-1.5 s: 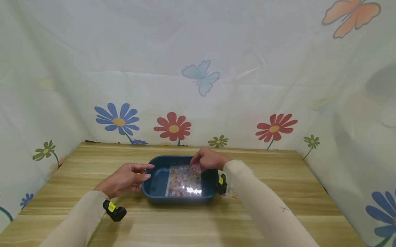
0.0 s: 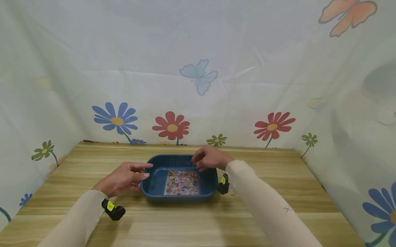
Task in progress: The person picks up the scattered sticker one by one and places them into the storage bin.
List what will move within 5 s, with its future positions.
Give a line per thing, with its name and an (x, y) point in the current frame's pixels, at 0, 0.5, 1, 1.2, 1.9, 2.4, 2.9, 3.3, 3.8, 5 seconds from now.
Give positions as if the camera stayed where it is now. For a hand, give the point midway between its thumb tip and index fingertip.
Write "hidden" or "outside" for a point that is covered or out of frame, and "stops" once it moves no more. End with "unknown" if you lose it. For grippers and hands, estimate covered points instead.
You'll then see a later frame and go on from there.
right hand: (190, 162) (194, 159) (202, 157) (205, 157) (215, 157) (221, 160) (230, 162) (235, 163) (238, 166) (239, 169)

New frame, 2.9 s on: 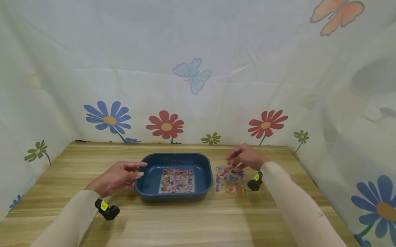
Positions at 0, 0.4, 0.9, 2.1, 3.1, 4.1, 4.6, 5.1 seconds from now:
clear sheet of purple, pink and orange stickers: (231, 180) (231, 180) (231, 180) (231, 180) (232, 178) (235, 174) stops
right hand: (223, 160) (229, 161) (231, 164) (233, 167) (235, 163) (238, 158) (239, 155) (236, 154)

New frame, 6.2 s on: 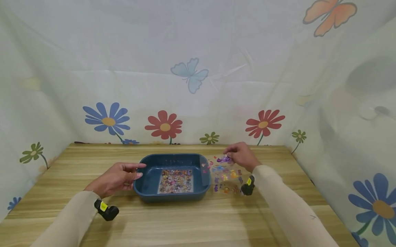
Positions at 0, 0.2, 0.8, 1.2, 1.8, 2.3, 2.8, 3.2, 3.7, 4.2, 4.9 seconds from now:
clear sheet of purple, pink and orange stickers: (218, 171) (216, 171) (208, 170) (202, 170) (194, 169) (187, 172) (180, 176) (178, 177) (177, 179) stops
right hand: (221, 153) (219, 153) (212, 152) (208, 152) (201, 153) (194, 155) (188, 159) (186, 161) (186, 161) (187, 159) (191, 155)

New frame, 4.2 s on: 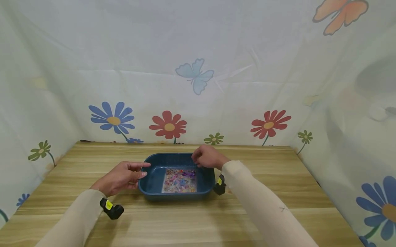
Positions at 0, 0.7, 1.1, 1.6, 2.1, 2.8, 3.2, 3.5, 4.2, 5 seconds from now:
right hand: (191, 159) (195, 155) (203, 154) (210, 154) (221, 156) (234, 161) (240, 165) (239, 169) (239, 168) (237, 165)

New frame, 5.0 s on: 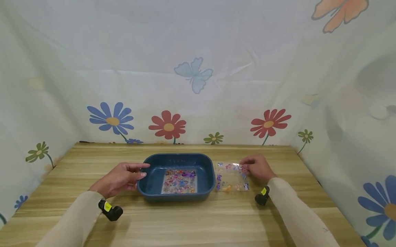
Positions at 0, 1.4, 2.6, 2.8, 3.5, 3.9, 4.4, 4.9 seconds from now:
clear sheet bordered with cartoon stickers: (232, 177) (229, 170) (194, 172) (188, 173) (181, 176) (179, 179) stops
right hand: (237, 164) (232, 156) (202, 156) (197, 156) (191, 158) (188, 161) (189, 165) (192, 168)

